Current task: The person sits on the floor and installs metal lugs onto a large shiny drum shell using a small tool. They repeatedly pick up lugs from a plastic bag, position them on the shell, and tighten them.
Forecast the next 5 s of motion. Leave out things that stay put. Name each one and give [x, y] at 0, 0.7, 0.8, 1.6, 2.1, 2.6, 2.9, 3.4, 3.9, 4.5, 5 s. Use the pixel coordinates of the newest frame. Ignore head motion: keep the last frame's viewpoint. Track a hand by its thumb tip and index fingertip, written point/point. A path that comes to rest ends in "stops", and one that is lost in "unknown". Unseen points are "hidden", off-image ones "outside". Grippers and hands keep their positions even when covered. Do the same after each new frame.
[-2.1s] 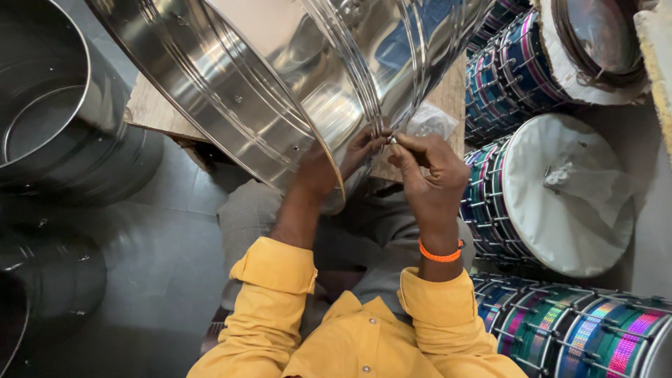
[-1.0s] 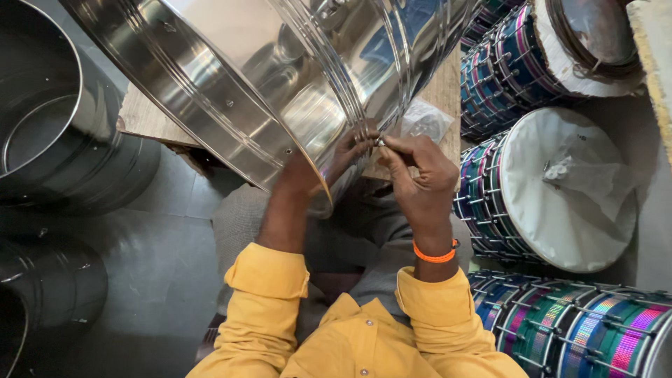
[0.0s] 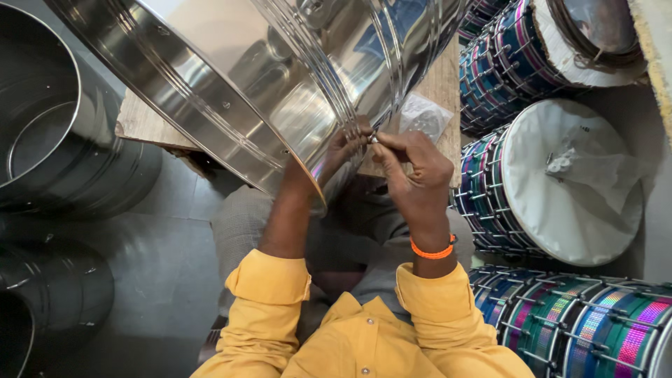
left hand: [367, 140]/[373, 131] [357, 145]/[364, 130] [366, 138]/[371, 128] [349, 140]/[360, 121] [336, 134]/[354, 123] [371, 139]/[375, 135] [365, 142]/[369, 135] [365, 142]/[367, 133] [369, 142]/[374, 128] [355, 138]/[364, 127] [371, 130]/[372, 134]
right hand: [379, 147]/[382, 136] [379, 149]/[382, 138] [378, 148]/[381, 137] [374, 150]/[382, 140] [374, 151]/[385, 136] [378, 146]/[385, 136] [378, 146]/[384, 138] [377, 147]/[384, 139] [374, 148]/[384, 137] [375, 143]/[386, 153] [380, 138]/[385, 159]

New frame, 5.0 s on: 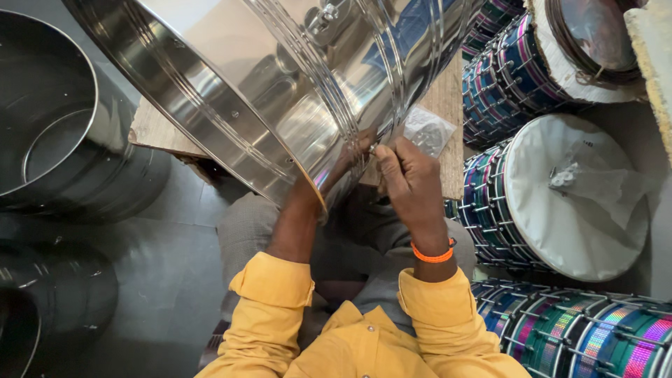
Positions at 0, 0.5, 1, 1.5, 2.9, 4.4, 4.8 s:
large shiny steel drum shell: [280, 79] [276, 79] [278, 79] [278, 79] [276, 82] [279, 76] [298, 66]
left hand: [372, 140]/[374, 145] [371, 148]/[366, 148] [358, 145]/[365, 133] [340, 143]/[358, 134] [362, 151]/[366, 145] [344, 153]/[358, 138] [316, 200]/[329, 180]
right hand: [379, 147]/[385, 167] [375, 156]/[381, 159] [383, 151]/[383, 142] [375, 154]/[378, 163] [369, 152]/[370, 162] [369, 148]/[378, 151] [431, 152]/[429, 157]

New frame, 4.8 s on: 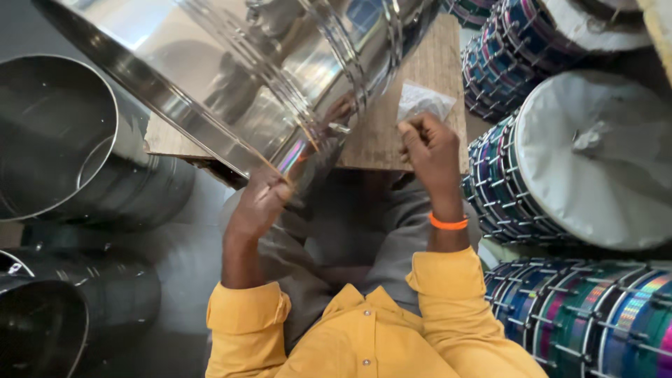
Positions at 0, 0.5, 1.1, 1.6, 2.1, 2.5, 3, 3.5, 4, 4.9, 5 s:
large shiny steel drum shell: [247, 58] [228, 49] [225, 50] [220, 54] [243, 38] stops
small chrome lug: hidden hidden hidden hidden hidden [428, 104] [434, 101] [424, 112] [414, 121] stops
small chrome lug: hidden hidden hidden hidden hidden hidden hidden hidden hidden [447, 111] [434, 118]
left hand: [286, 187]/[303, 167] [324, 181]/[309, 156] [265, 98]/[235, 61] [291, 136]/[261, 102] [379, 265]/[372, 235] [402, 203]/[397, 191] [394, 199]/[392, 185] [392, 194]/[391, 187] [391, 187]/[389, 183] [389, 177]/[387, 170] [384, 171]/[381, 160]
right hand: [401, 125]/[401, 131] [413, 137]/[413, 142] [412, 143]/[412, 146] [427, 139]/[428, 141] [416, 126]/[414, 120] [436, 121]/[428, 98] [429, 113]/[430, 104] [419, 122]/[422, 118] [413, 127]/[415, 125] [450, 101]/[451, 101] [434, 111]/[434, 112]

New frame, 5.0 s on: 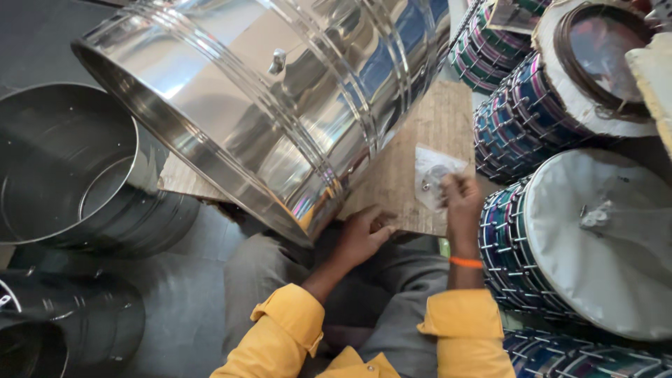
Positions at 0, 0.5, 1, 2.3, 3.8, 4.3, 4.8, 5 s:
large shiny steel drum shell: [273, 94] [273, 94] [273, 94] [273, 94] [273, 94] [271, 122] [264, 99] [266, 101]
small chrome lug: [445, 184] [388, 223] [386, 215] [389, 211] [399, 207] [385, 186] [364, 166] [353, 166]
left hand: [391, 230]/[389, 218] [389, 228]/[386, 214] [382, 222]/[377, 215] [379, 216]/[376, 218] [388, 238]/[377, 261] [207, 187]/[220, 207] [281, 151]/[273, 127] [297, 150]/[295, 134]
right hand: [446, 177]/[445, 177] [392, 216]/[393, 209] [398, 216]/[398, 208] [393, 213]/[391, 205] [407, 210]/[405, 200] [397, 191]/[396, 179] [375, 174]/[378, 159] [364, 175]/[366, 159]

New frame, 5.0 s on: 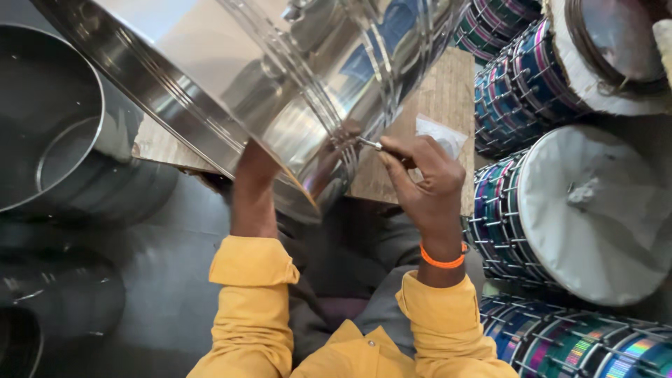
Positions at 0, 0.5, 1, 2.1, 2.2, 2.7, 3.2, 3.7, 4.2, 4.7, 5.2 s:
large shiny steel drum shell: [262, 68] [251, 56] [244, 62] [242, 67] [246, 66] [236, 71] [244, 71] [243, 76] [245, 77] [256, 77] [247, 79]
small chrome lug: [373, 145] [355, 146] stops
left hand: [299, 124]/[297, 107] [339, 148]/[336, 128] [357, 150]/[356, 129] [354, 144]/[349, 123] [361, 145]/[355, 131] [316, 147]/[328, 114] [333, 156]/[323, 116] [320, 150]/[325, 116] [313, 139]/[334, 123] [313, 130]/[319, 107] [303, 129]/[340, 122]
right hand: [383, 154]/[387, 138] [362, 155]/[366, 140] [361, 159]/[364, 142] [359, 153]/[364, 146] [357, 154]/[362, 147] [359, 154]/[365, 146] [359, 154]/[364, 148] [354, 153]/[361, 147] [356, 153]/[364, 145] stops

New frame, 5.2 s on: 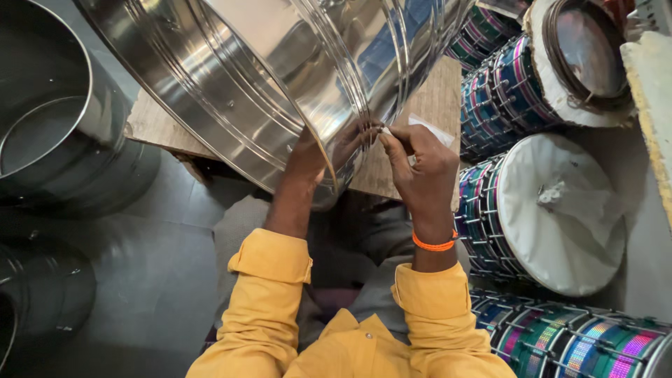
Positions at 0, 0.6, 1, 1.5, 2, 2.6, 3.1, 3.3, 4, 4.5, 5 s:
left hand: [328, 115]/[360, 111] [369, 135]/[368, 126] [364, 140]/[363, 125] [366, 138]/[367, 120] [366, 141]/[365, 128] [371, 138]/[374, 119] [367, 139]/[369, 123] [366, 142]/[371, 118] [368, 137]/[371, 119] [371, 141]/[373, 120] [367, 136]/[372, 125]

